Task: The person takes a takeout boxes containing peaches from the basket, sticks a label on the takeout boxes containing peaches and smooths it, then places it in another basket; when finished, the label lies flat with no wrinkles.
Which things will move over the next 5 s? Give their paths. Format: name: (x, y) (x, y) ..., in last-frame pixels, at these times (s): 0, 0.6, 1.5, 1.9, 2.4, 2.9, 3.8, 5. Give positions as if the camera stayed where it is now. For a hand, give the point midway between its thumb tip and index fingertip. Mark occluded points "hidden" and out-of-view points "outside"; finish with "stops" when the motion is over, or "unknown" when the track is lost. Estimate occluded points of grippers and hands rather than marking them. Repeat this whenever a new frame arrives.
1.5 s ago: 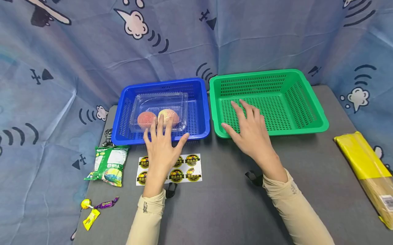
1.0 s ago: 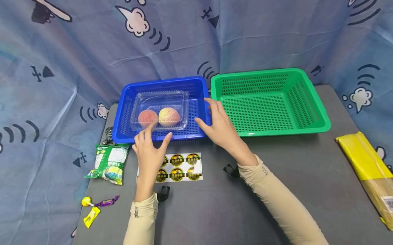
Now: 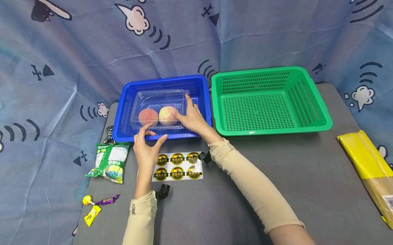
clear plastic takeout box with two peaches: (160, 109) (161, 107) (190, 95) (226, 103) (249, 131) (260, 161) (256, 167) (256, 166)
left hand: (167, 129) (167, 129) (167, 133) (167, 132) (168, 133) (168, 132) (168, 132) (154, 154)
right hand: (187, 103) (189, 99) (224, 87) (266, 97) (294, 125) (305, 154) (295, 163) (303, 159)

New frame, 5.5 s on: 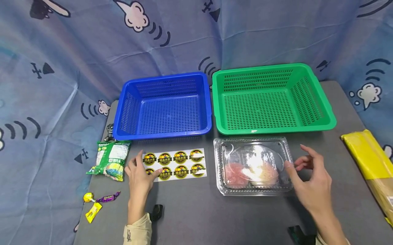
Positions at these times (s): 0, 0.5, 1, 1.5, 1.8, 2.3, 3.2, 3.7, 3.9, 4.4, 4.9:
white sheet of yellow and black labels: (174, 165) (172, 165) (179, 165) (185, 166) (190, 166) (193, 164) (188, 160) (182, 160) (180, 159) (178, 164) (177, 166)
round yellow and black label: (149, 159) (148, 160) (158, 150) (173, 147) (183, 147) (186, 146) (209, 145) (250, 149) (254, 153) (253, 159) (252, 160)
left hand: (158, 160) (153, 160) (163, 152) (177, 152) (186, 151) (190, 151) (179, 148) (163, 148) (160, 149) (156, 155) (157, 157)
right hand: (300, 154) (284, 151) (251, 150) (211, 151) (200, 148) (201, 147) (223, 145) (260, 147) (264, 151) (262, 155) (261, 157)

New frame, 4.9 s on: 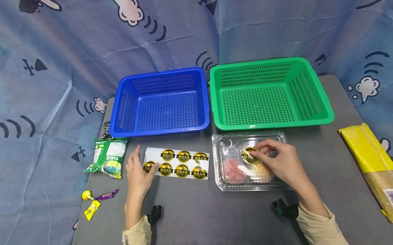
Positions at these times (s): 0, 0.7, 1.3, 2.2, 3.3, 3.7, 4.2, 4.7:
clear plastic takeout box with two peaches: (254, 161) (254, 161) (254, 161) (254, 161) (254, 160) (254, 160) (255, 161) (259, 174)
round yellow and black label: (251, 156) (250, 156) (252, 155) (251, 154) (251, 154) (251, 153) (252, 155) (259, 170)
left hand: (155, 154) (175, 147) (191, 150) (218, 157) (227, 154) (228, 155) (229, 156) (233, 159)
right hand: (259, 152) (258, 153) (259, 148) (260, 145) (297, 118) (306, 120) (307, 123) (307, 123)

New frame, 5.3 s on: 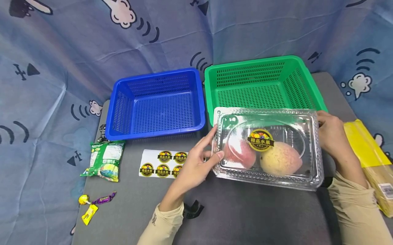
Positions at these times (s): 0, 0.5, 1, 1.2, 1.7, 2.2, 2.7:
clear plastic takeout box with two peaches: (267, 147) (265, 107) (262, 91) (258, 92) (255, 97) (252, 99) (251, 98)
round yellow and black label: (260, 140) (260, 103) (258, 85) (256, 86) (253, 92) (252, 93) (250, 93)
left hand: (226, 139) (228, 108) (230, 91) (231, 90) (232, 92) (233, 93) (233, 96)

